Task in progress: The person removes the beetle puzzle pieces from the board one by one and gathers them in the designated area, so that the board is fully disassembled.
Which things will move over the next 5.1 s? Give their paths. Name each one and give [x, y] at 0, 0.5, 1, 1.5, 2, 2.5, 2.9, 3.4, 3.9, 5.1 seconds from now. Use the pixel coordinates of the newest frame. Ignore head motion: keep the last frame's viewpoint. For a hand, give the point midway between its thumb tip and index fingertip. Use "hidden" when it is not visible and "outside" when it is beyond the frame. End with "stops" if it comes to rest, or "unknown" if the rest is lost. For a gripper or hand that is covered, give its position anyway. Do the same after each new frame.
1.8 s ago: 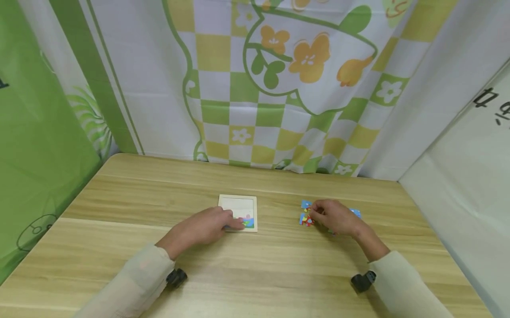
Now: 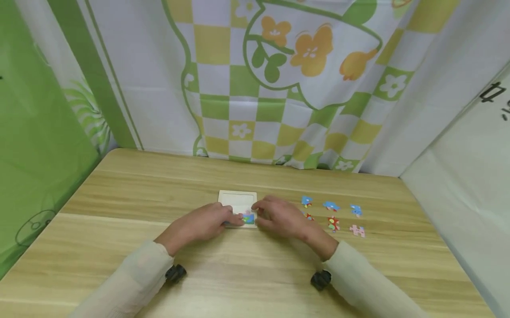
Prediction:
blue, green and pink corner puzzle piece: [249, 218] [249, 218] [248, 217] [248, 220] [251, 217] [263, 218] [286, 225] [318, 235] [349, 244] [362, 252]
right hand: [258, 214] [254, 217] [255, 216] [254, 211] [257, 209] [270, 210] [292, 216] [324, 225] [352, 234] [362, 239]

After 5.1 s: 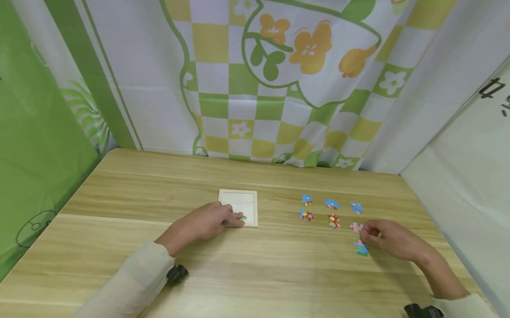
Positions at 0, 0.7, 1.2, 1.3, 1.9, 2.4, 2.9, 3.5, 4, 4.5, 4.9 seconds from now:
right hand: [362, 237] [313, 229] [278, 224] [274, 222] [256, 216] [251, 212] [248, 213] [247, 217] stops

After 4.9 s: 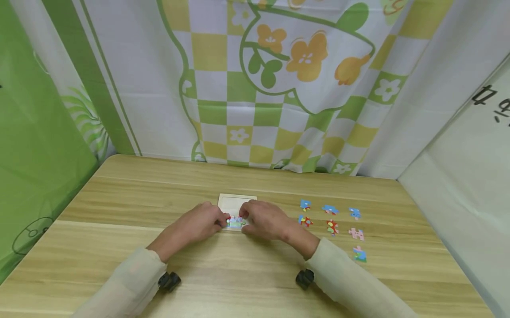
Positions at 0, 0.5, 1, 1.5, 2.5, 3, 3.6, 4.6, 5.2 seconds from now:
green multicolored edge puzzle piece: [235, 223] [235, 222] [235, 221] [253, 216] [296, 232] [300, 235] stops
right hand: [246, 222] [245, 217] [247, 214] [265, 211] [306, 226] [309, 229] [310, 230] [288, 224] [252, 226]

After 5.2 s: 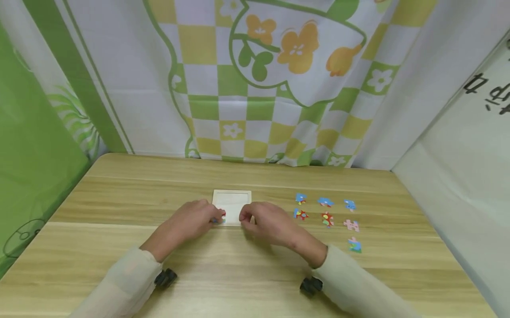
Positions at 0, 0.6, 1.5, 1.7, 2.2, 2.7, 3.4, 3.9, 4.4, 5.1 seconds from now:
blue, green and red corner puzzle piece: [220, 216] [220, 216] [220, 217] [220, 216] [220, 216] [219, 216] [222, 215] [246, 218] [279, 224] [319, 238]
right hand: [247, 221] [232, 211] [230, 217] [231, 217] [231, 218] [229, 211] [233, 210] [257, 213] [288, 221] [325, 233]

